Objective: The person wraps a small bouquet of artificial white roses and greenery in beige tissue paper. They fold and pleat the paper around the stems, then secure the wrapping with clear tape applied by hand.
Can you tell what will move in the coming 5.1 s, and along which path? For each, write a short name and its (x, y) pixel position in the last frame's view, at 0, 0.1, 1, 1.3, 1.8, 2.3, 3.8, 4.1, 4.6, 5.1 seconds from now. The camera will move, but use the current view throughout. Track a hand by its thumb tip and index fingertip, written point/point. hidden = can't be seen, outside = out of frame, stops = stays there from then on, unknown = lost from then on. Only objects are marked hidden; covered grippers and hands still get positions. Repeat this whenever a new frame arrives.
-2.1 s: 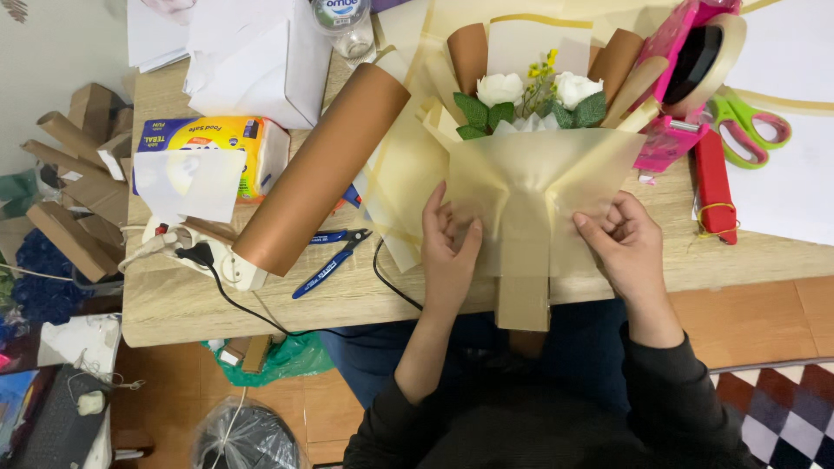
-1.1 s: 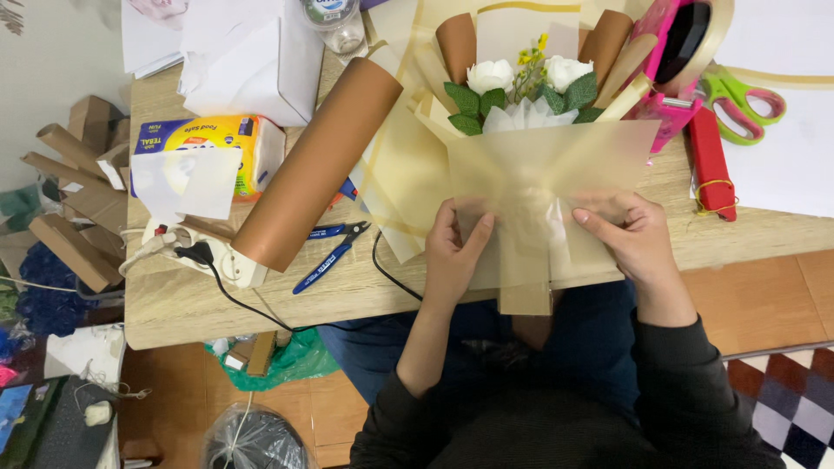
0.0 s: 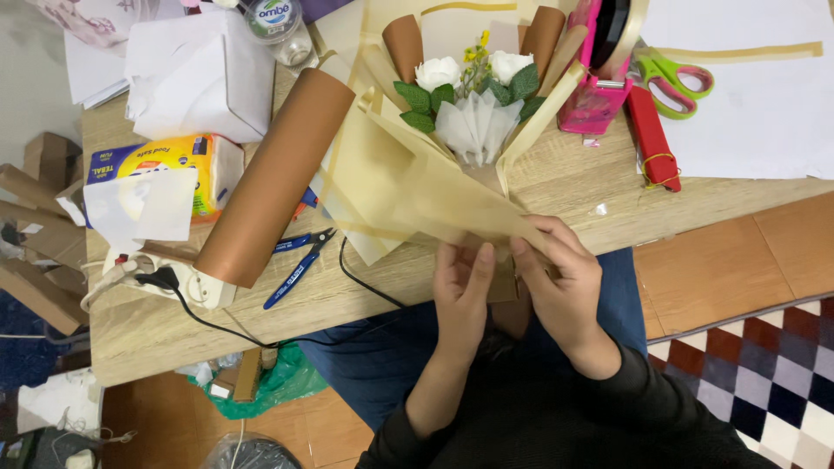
translucent beige wrapping paper sheet: (456, 202) (470, 232) (512, 206) (550, 213) (518, 201) (431, 204) (552, 214) (557, 210) (541, 196) (537, 188)
left hand: (488, 251)/(446, 207) (496, 256)/(454, 211) (496, 237)/(496, 212) (530, 248)/(535, 231) (495, 225)/(499, 206) (440, 221)/(443, 234) (506, 238)/(505, 220) (510, 231)/(500, 220) (515, 224)/(515, 208) (507, 195)/(504, 188)
right hand: (509, 242)/(502, 232) (508, 242)/(501, 234) (526, 248)/(524, 243) (639, 218)/(635, 196) (643, 194)/(626, 190) (629, 202)/(608, 189) (580, 206)/(594, 199) (619, 223)/(633, 190) (549, 214)/(551, 216) (527, 209)/(540, 195)

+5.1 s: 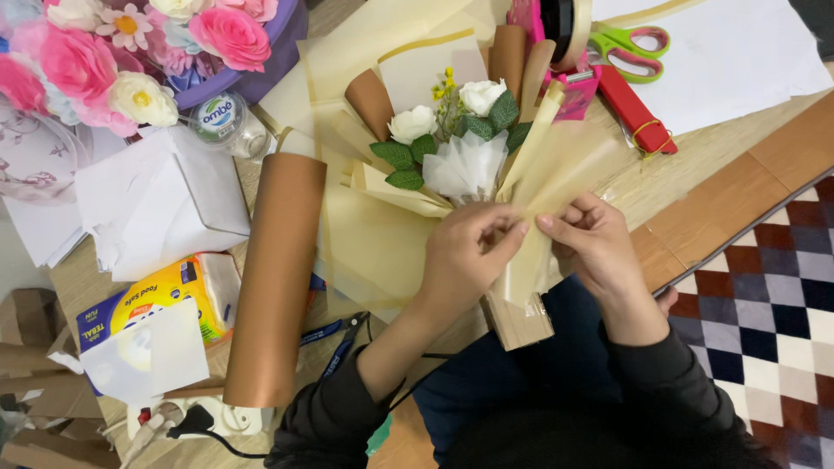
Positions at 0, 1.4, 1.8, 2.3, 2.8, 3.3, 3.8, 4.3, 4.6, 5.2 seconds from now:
translucent beige wrapping paper sheet: (547, 202) (501, 195) (500, 194) (510, 196) (511, 203) (506, 201) (500, 201) (494, 208) stops
left hand: (526, 224)/(520, 217) (475, 221)/(459, 223) (474, 218)/(444, 226) (491, 224)/(471, 213) (491, 226)/(489, 224) (491, 229)/(486, 232) (493, 240)/(485, 241) (491, 235)/(483, 237) (488, 235)/(478, 235) (492, 241)/(485, 235)
right hand: (541, 221)/(548, 202) (500, 215)/(512, 218) (498, 214)/(511, 217) (512, 218)/(517, 220) (507, 224)/(511, 210) (502, 230)/(503, 206) (500, 234)/(505, 213) (520, 236)/(522, 230) (512, 239)/(515, 233) (511, 236)/(516, 227)

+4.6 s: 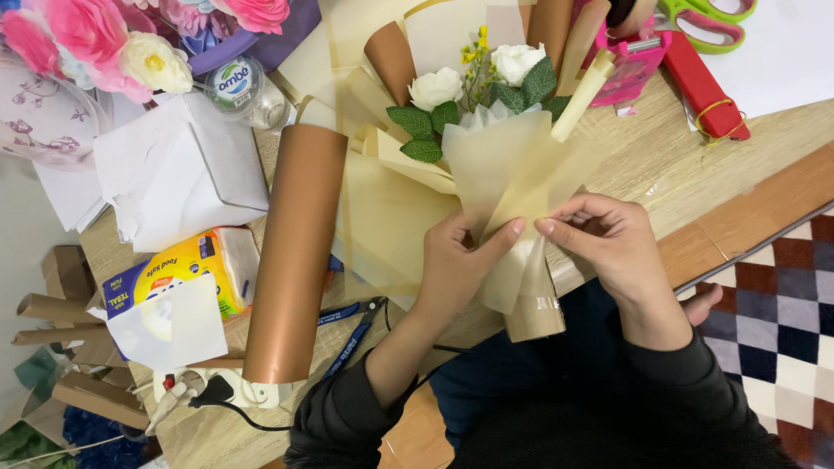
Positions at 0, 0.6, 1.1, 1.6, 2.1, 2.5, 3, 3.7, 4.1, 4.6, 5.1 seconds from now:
left hand: (518, 226)/(507, 224) (522, 232)/(514, 224) (520, 230)/(515, 225) (527, 233)/(525, 216) (522, 228)/(515, 221) (520, 227)/(519, 212) (528, 228)/(518, 210) (522, 230)/(513, 218) (527, 226)/(519, 218) (531, 234)/(526, 228) (529, 233)/(518, 223)

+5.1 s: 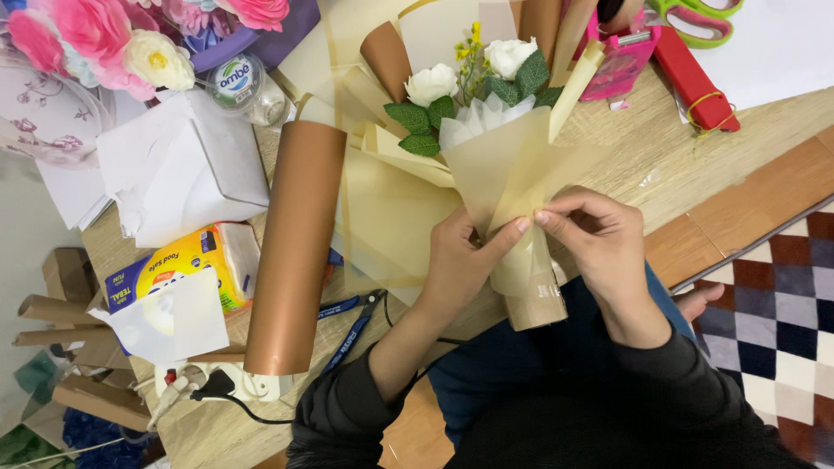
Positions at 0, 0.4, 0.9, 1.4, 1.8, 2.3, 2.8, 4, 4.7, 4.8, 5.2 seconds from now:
translucent beige wrapping paper sheet: (517, 193) (514, 198) (532, 223) (534, 225) (530, 223) (534, 237) (537, 222) (530, 208) (511, 207) (507, 200) (518, 202)
left hand: (524, 224)/(513, 216) (520, 219)/(509, 203) (514, 222)/(517, 199) (507, 231)/(516, 210) (508, 232)/(516, 211) (514, 235)/(522, 211) (508, 232)/(523, 210) (532, 225)/(513, 194) (534, 222)/(518, 213) (529, 216)/(515, 205) (535, 229)/(520, 210)
right hand: (531, 215)/(538, 209) (529, 216)/(538, 209) (532, 225)/(538, 214) (570, 274)/(581, 235) (551, 246)/(544, 239) (563, 242)/(559, 256) (603, 231)/(585, 169) (543, 221)/(553, 202) (545, 250)/(549, 227) (544, 260)/(541, 239) (569, 233)/(558, 219)

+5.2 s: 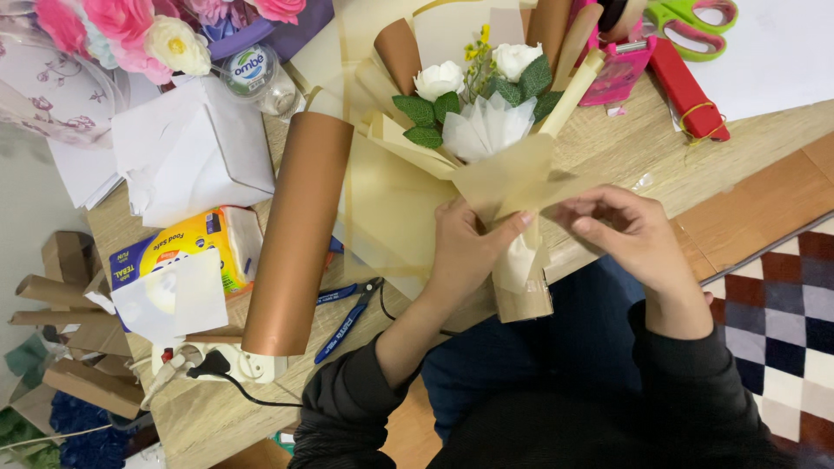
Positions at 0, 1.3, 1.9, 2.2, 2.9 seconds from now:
translucent beige wrapping paper sheet: (516, 195) (525, 172) (520, 172) (520, 172) (517, 163)
left hand: (532, 221)/(518, 204) (511, 188)/(497, 184) (505, 185)/(501, 189) stops
right hand: (564, 227)/(554, 214) (530, 186)/(532, 186) (521, 188)/(525, 189) (522, 192)/(528, 191) (520, 190)/(525, 182)

